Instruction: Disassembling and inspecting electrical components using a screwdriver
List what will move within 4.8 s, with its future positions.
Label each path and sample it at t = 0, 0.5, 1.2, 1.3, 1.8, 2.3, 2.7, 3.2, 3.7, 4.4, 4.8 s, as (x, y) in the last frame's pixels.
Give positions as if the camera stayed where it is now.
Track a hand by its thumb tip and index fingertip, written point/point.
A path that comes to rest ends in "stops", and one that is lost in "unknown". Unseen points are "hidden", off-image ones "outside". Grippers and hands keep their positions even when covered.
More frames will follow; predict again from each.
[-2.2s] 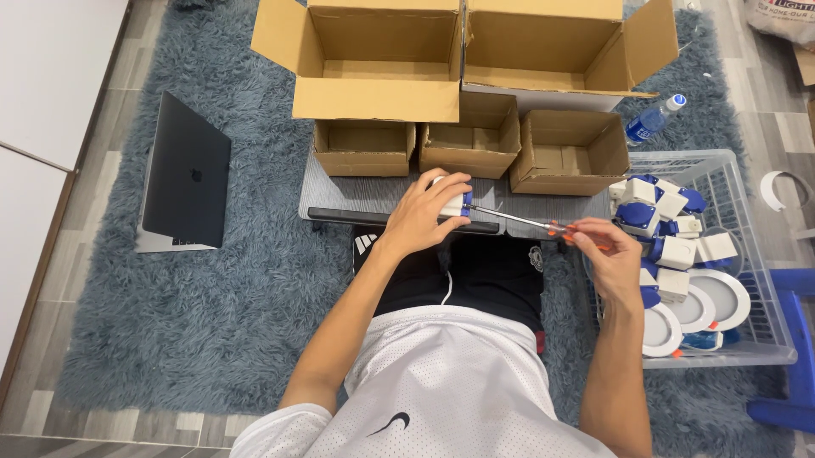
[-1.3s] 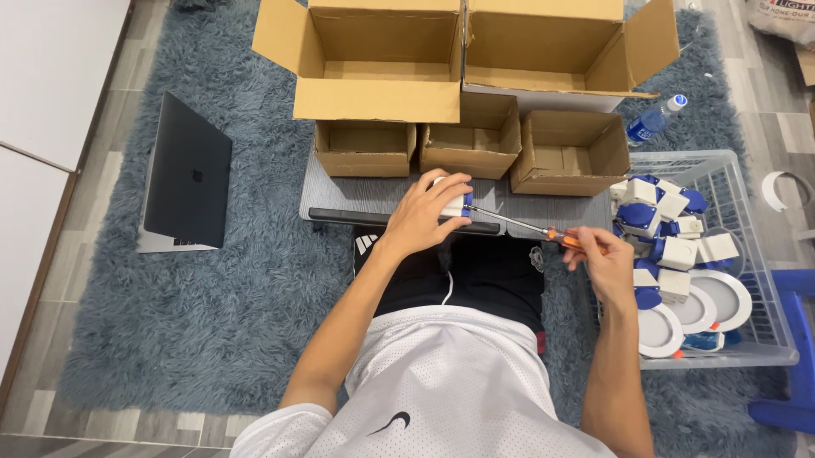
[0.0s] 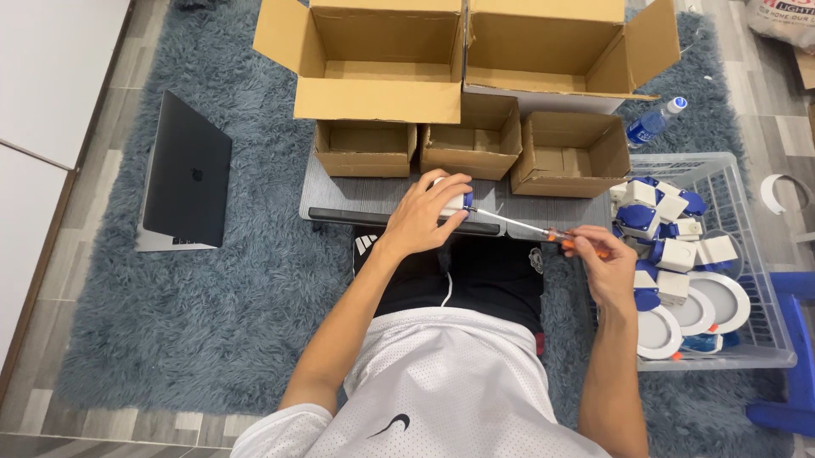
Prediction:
orange-handled screwdriver: (544, 232) (543, 232) (548, 229) (550, 228) (558, 226) (561, 222) (560, 222) (551, 222) (547, 222) stops
left hand: (465, 214)/(470, 191) (463, 210)/(469, 190) (470, 204)/(471, 198) (466, 203)/(468, 195) (395, 141)/(380, 150) (470, 211)/(455, 179) (469, 213)/(457, 178) (466, 214)/(460, 187) (466, 216)/(459, 191) (467, 217)/(459, 195) (468, 216)/(466, 195)
right hand: (577, 237)/(576, 230) (575, 238)/(572, 231) (581, 247)/(583, 234) (582, 246)/(584, 233) (588, 245)/(590, 231) (610, 233)/(609, 229) (612, 231)/(612, 228) (608, 230)/(605, 223) (603, 229)/(601, 224) (599, 227)/(596, 223) (597, 226)/(587, 226)

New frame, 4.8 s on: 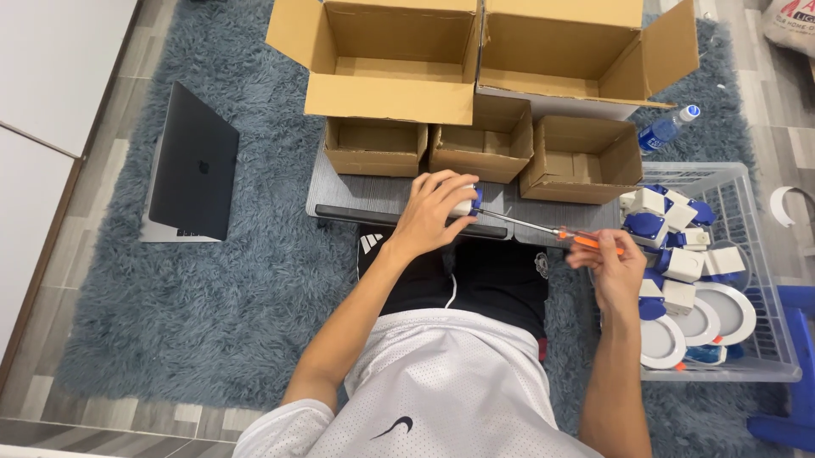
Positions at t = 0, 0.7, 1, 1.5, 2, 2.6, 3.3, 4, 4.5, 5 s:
right hand: (606, 233)/(595, 233) (594, 238)/(586, 226) (587, 240)/(583, 235) (592, 238)/(577, 234) (579, 249)/(586, 239) (583, 246)/(589, 234) (577, 249)/(587, 234) (594, 235)/(579, 232) (584, 246)/(591, 231) (586, 243)/(586, 237)

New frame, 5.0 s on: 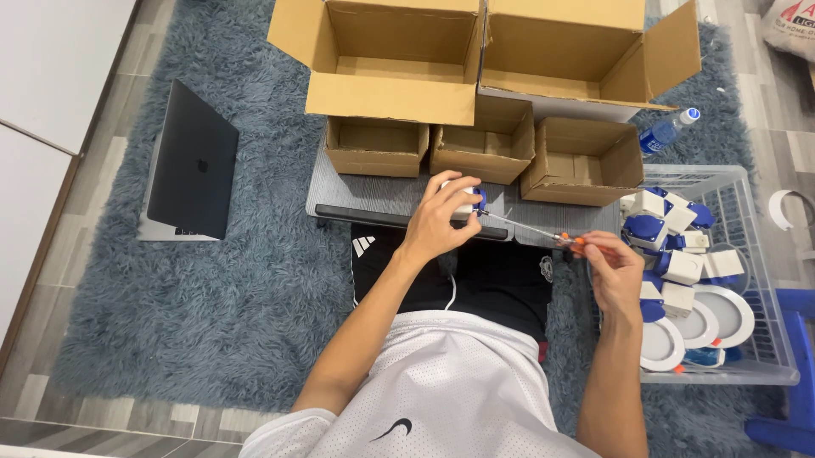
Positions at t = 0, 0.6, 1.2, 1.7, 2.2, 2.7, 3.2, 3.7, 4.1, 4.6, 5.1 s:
orange-handled screwdriver: (553, 235) (567, 235) (577, 228) (586, 220) (578, 228) (567, 230) (561, 231) (558, 231) (549, 241) (553, 235) (553, 235)
left hand: (474, 214)/(481, 199) (482, 211)/(483, 193) (396, 144)/(396, 146) (468, 195)/(459, 184) (482, 220)/(472, 186) (479, 223)/(475, 191) (481, 220)/(477, 199) (479, 218)/(482, 199) stops
right hand: (587, 244)/(587, 238) (597, 249)/(604, 242) (610, 247)/(616, 242) (620, 243)/(627, 231) (634, 240)/(629, 236) (621, 239)/(617, 235) (620, 238)/(615, 236) (614, 236)/(607, 235) (586, 243)/(582, 246) (579, 249)/(590, 233) (586, 245)/(591, 235)

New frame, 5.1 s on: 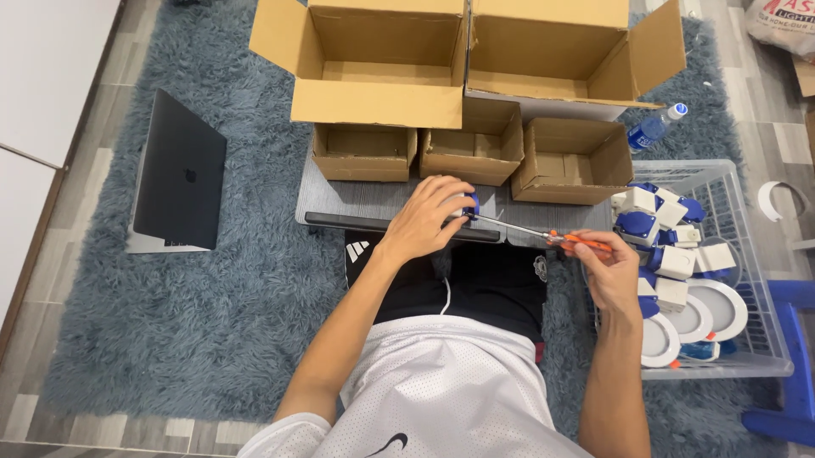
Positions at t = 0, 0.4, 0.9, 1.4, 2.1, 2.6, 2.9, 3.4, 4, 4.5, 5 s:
right hand: (578, 244)/(583, 234) (580, 235)/(575, 234) (582, 236)/(569, 234) (577, 237)/(567, 233) (579, 234)/(572, 232) (579, 237)/(570, 232) (575, 242)/(577, 234) (577, 242)/(578, 233) (575, 248)/(581, 236) (579, 246)/(578, 239) (571, 253)/(576, 251)

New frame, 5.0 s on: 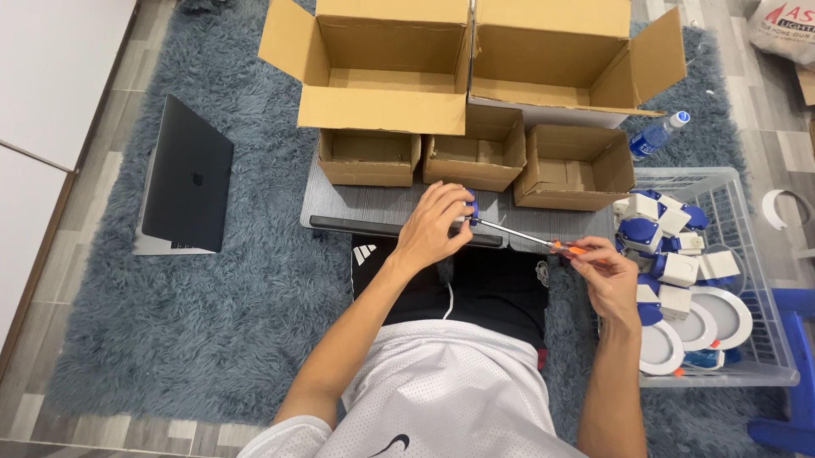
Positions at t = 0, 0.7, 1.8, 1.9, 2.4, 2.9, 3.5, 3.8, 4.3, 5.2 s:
orange-handled screwdriver: (548, 243) (551, 241) (538, 229) stops
white socket base: (456, 214) (454, 213) (457, 206) (458, 207) (427, 208) (451, 207) stops
blue socket cover with black core: (472, 210) (470, 209) (471, 210) (472, 210) (414, 204) (440, 208) (468, 239) (477, 254) (473, 261) (441, 239)
black rubber gasket: hidden hidden hidden hidden hidden hidden (469, 239) (483, 254) (485, 261) (617, 164)
left hand: (467, 221)/(471, 212) (471, 218)/(474, 212) (470, 232)/(479, 200) (472, 234)/(477, 202) (434, 221)/(424, 180) (463, 229)/(449, 193) (483, 271)/(462, 229) (488, 285)/(476, 241) (487, 286)/(485, 236) (419, 232)/(449, 214)
right hand: (573, 259)/(578, 257) (576, 259)/(583, 260) (560, 242)/(568, 229) (558, 240)/(565, 227) (561, 237)/(567, 227) (556, 239)/(580, 219) (508, 237)/(508, 225) (494, 235)/(490, 229) (497, 243)/(491, 239) (639, 175)/(646, 168)

